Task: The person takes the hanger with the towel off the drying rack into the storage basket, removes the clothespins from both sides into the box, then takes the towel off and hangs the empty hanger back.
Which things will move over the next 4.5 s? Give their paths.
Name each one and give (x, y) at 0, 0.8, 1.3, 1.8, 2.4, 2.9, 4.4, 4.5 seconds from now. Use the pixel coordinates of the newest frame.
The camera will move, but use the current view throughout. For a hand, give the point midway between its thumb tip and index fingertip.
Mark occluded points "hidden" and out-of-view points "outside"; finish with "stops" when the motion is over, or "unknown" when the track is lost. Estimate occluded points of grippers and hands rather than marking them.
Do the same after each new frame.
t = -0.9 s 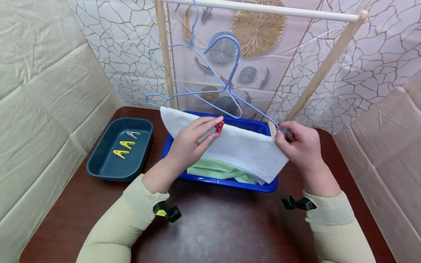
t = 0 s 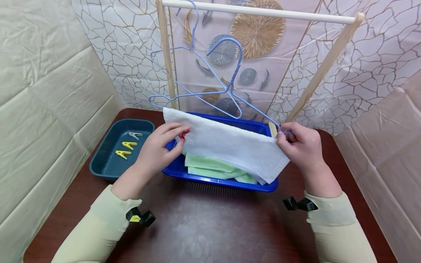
red clothespin: (184, 134) (157, 143) (147, 148) (136, 153) (124, 157) hidden (126, 164) (126, 164)
left hand: (191, 135) (167, 141) (157, 146) (148, 151) (137, 156) (135, 161) stops

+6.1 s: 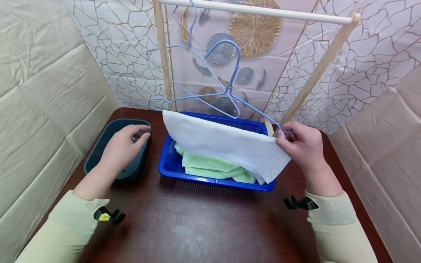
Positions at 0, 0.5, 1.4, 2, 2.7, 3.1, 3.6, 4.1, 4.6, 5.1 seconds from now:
blue wire hanger: (228, 94) (228, 94) (232, 93) (233, 94) (236, 92) (239, 88) (239, 87) (240, 84) stops
white towel: (226, 145) (226, 145) (228, 144) (228, 144) (227, 143) (227, 140) (226, 139) (225, 138) (225, 138) (222, 136)
left hand: (155, 131) (167, 124) (174, 123) (175, 124) (176, 128) (178, 130) (179, 132) (179, 134) (178, 138) (178, 140)

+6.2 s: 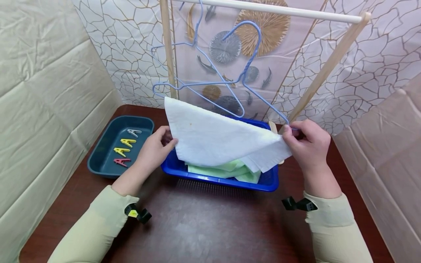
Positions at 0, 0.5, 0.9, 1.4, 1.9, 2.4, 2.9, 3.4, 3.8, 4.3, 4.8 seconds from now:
left hand: (181, 136) (175, 120) (175, 118) (174, 120) (175, 122) (177, 124) (178, 126) (180, 128) (181, 130) (183, 132) (184, 134)

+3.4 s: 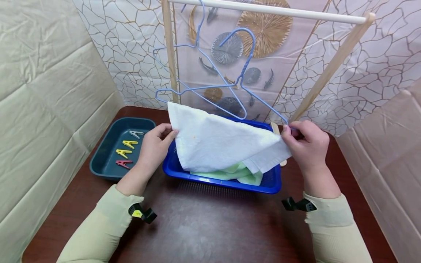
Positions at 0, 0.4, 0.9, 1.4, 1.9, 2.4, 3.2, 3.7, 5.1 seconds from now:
left hand: (182, 130) (182, 131) (185, 134) (186, 136) (187, 138) (187, 140) (189, 143) (190, 144) (187, 142)

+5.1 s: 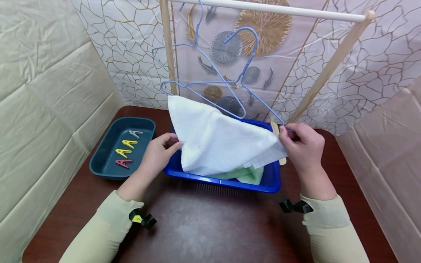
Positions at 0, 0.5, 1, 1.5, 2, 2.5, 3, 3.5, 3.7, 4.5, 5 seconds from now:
blue wire hanger: (239, 83) (237, 85) (239, 87) (241, 89) (242, 90) (242, 89) (245, 88) (247, 88) (249, 88) (248, 90) (253, 86)
left hand: (187, 141) (181, 121) (177, 108) (180, 114) (183, 119) (183, 123) (181, 126) (179, 128) (177, 128) (170, 127) (174, 129)
right hand: (286, 129) (287, 129) (288, 132) (290, 132) (291, 133) (292, 132) (292, 131) (294, 132) (295, 132) (295, 133) (298, 132)

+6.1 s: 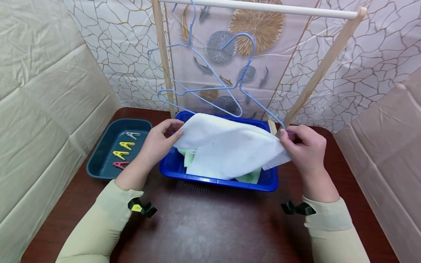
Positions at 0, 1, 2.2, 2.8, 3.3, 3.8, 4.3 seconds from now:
blue wire hanger: (237, 88) (228, 90) (231, 90) (233, 91) (231, 92) stops
left hand: (188, 127) (198, 124) (190, 129) (184, 127) (181, 127) (181, 125) (185, 120)

